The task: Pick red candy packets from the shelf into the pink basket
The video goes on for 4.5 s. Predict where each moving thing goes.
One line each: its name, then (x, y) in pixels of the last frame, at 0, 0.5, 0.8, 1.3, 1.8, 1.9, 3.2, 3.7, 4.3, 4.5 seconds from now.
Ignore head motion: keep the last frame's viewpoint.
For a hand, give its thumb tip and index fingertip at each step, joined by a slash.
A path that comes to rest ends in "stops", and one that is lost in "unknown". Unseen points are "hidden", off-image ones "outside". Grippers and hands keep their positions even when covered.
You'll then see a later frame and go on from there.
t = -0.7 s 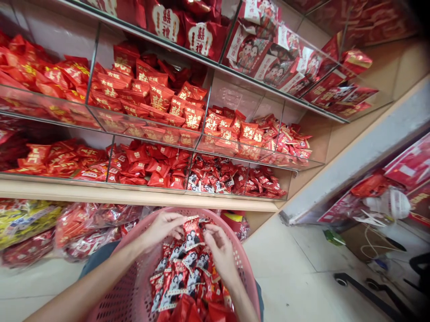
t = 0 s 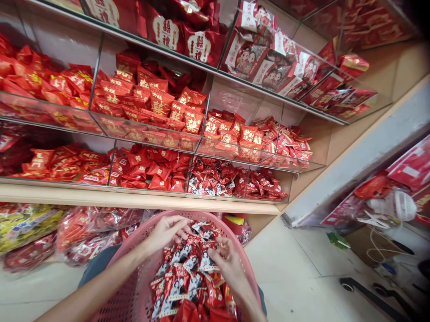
left hand: (190, 221)/(191, 224) (192, 224)/(191, 228) (190, 223)/(191, 228) (182, 216)/(183, 219) (147, 221)/(149, 218) (153, 221)/(156, 220) (195, 228)/(188, 236) unknown
right hand: (210, 248)/(215, 242) (209, 247)/(217, 247) (207, 247)/(214, 252) (221, 244)/(223, 254) (250, 260)/(248, 260) (251, 260)/(250, 255) unknown

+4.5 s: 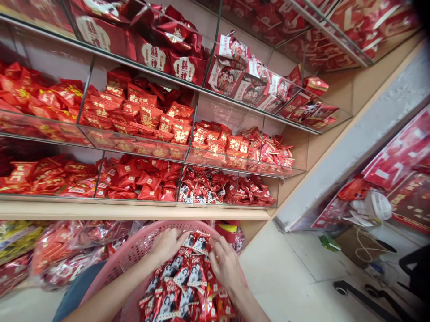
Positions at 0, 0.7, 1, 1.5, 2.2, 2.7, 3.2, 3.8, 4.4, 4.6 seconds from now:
red candy packet with couple picture: hidden (209, 197) (209, 197) (203, 207) (189, 231) (190, 236) (192, 236) (186, 239) (188, 246) (189, 249)
left hand: (188, 232)/(178, 245) (180, 228)/(173, 242) (181, 228)/(173, 242) (183, 218)/(184, 230) (185, 219)/(185, 229) (186, 220)/(184, 234) (189, 223)/(183, 236) (186, 219)/(190, 223) (193, 229)/(195, 235) (195, 234)/(197, 239)
right hand: (215, 249)/(206, 242) (206, 199)/(213, 193) (208, 197)/(213, 193) (207, 212)/(215, 209) (192, 243)/(191, 252) (188, 251)/(189, 259) (202, 239)/(200, 248) (199, 243)/(196, 252) (195, 244)/(194, 242) (193, 246)/(193, 249)

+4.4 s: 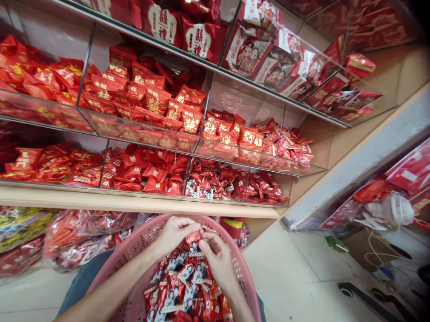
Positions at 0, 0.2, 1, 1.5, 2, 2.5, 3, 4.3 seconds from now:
red candy packet with couple picture: (194, 242) (195, 245) (199, 229) (181, 223) (167, 241) (173, 240) (175, 240) (178, 245)
left hand: (200, 225)/(201, 231) (202, 231)/(203, 235) (200, 225)/(197, 227) (187, 218)/(176, 220) (170, 238)/(161, 236) (174, 237)/(165, 237) (174, 239)/(167, 243) (177, 243)/(172, 248)
right hand: (201, 241)/(200, 239) (199, 242)/(199, 245) (214, 233)/(209, 233) (222, 230)/(217, 234) (223, 231)/(217, 235) (222, 231)/(217, 235) stops

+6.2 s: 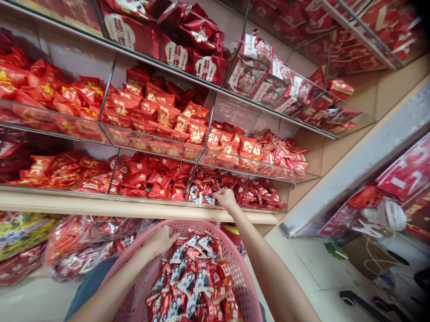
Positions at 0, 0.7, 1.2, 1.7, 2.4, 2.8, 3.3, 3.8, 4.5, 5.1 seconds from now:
red candy packet with couple picture: (215, 195) (223, 202) (199, 237) (199, 238) (203, 232) (193, 232) (175, 241) (174, 244) (177, 245) (179, 248)
left hand: (177, 233)/(171, 241) (185, 221)/(180, 230) (193, 220)/(192, 226) (194, 220)/(190, 227) (199, 226)/(198, 223) (197, 226)/(196, 227) (177, 240)/(169, 241) (176, 239)/(170, 242) (180, 241)/(174, 245) (176, 249)/(174, 251)
right hand: (214, 194)/(214, 198) (232, 198)/(230, 202) (214, 232)/(212, 237) (214, 238)/(211, 240) (210, 234)/(209, 233) (201, 235)/(200, 234) (208, 237)/(206, 235) (180, 251)/(181, 246) (185, 252)/(185, 252) (188, 252)/(185, 247)

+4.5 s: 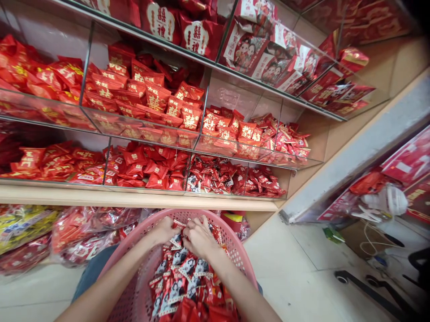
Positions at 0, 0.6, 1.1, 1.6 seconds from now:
left hand: (179, 229)/(174, 233) (176, 237)/(174, 239) (182, 239)/(182, 237) unknown

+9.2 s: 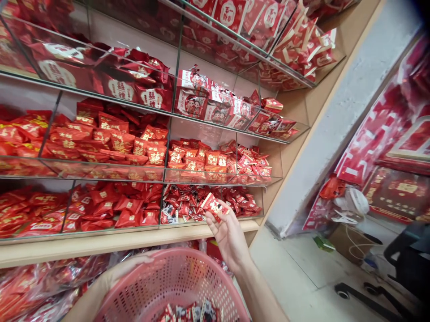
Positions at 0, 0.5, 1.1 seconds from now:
pink plastic basket: hidden (166, 320) outside
red candy packet with white edges: (215, 207) (189, 241) (155, 301)
right hand: (219, 211)/(222, 206) (194, 238)/(194, 239) (146, 308)/(155, 304)

